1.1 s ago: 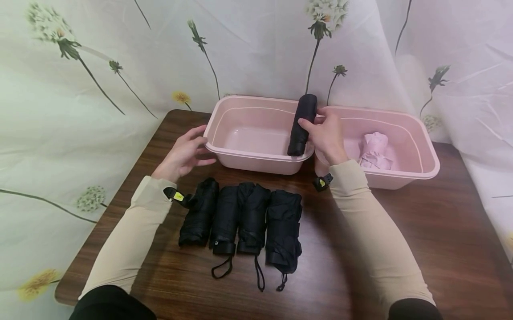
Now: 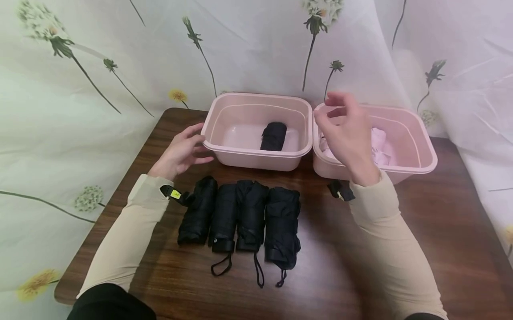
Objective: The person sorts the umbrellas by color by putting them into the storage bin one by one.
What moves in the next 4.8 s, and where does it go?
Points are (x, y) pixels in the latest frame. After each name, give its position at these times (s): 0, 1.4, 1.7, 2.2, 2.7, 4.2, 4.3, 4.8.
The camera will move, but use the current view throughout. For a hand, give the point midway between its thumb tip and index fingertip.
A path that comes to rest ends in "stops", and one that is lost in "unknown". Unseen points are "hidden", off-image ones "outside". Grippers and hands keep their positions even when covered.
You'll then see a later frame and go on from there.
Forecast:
black folded umbrella: (282, 227) (282, 227) (280, 227) (282, 227) (285, 227) (295, 217) (296, 216) (303, 208)
right hand: (312, 102) (276, 196) (267, 206) (268, 208) (269, 210) (281, 196) (283, 194) (290, 189)

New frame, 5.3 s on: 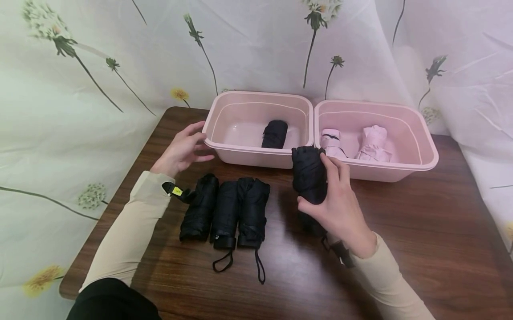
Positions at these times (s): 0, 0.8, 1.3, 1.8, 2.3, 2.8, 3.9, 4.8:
black folded umbrella: (310, 188) (321, 147) (305, 122) (283, 110) (275, 109) (271, 109) (247, 130) (247, 130)
right hand: (300, 175) (311, 139) (299, 115) (279, 102) (266, 103) (263, 103) (255, 116) (269, 140)

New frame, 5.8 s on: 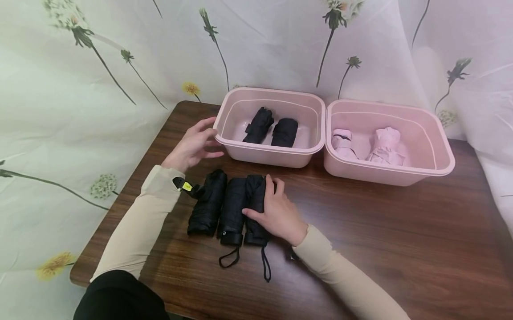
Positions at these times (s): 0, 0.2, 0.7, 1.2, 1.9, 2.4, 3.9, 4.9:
black folded umbrella: (257, 210) (259, 210) (268, 212) (267, 212) (268, 211) (269, 198) (323, 129) (319, 108)
right hand: (246, 191) (247, 193) (252, 198) (253, 197) (254, 196) (258, 186) (311, 126) (310, 100)

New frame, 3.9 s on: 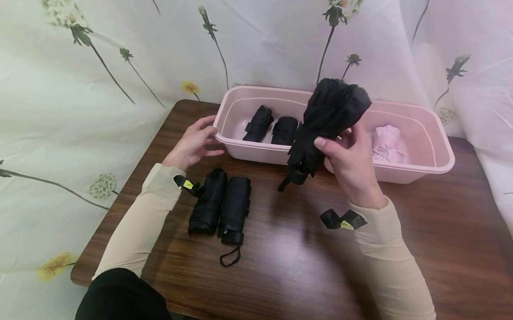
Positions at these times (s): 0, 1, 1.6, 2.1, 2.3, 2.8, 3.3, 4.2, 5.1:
black folded umbrella: (324, 126) (320, 106) (313, 108) (311, 110) (310, 111) (299, 127) stops
right hand: (312, 124) (311, 98) (308, 99) (304, 103) (306, 103) (310, 107) (306, 103) (248, 159) (219, 195)

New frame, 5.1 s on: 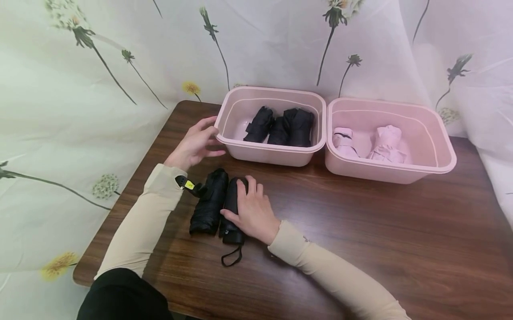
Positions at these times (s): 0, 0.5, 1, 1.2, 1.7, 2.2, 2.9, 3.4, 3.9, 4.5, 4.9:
black folded umbrella: (234, 211) (241, 210) (244, 213) (245, 214) (248, 217) (248, 218) (250, 218) (250, 211) (256, 188) (291, 140) (313, 115)
right hand: (220, 195) (222, 198) (224, 205) (224, 208) (226, 211) (227, 210) (231, 209) (233, 201) (244, 179) (287, 135) (308, 111)

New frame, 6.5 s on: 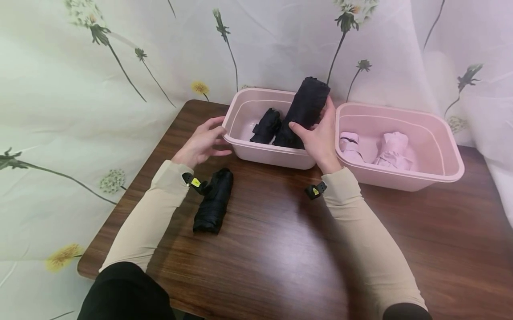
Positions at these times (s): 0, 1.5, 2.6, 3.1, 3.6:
black folded umbrella: (301, 114) (281, 127) stops
right hand: (299, 109) (279, 117) (209, 194) (196, 205) (207, 204)

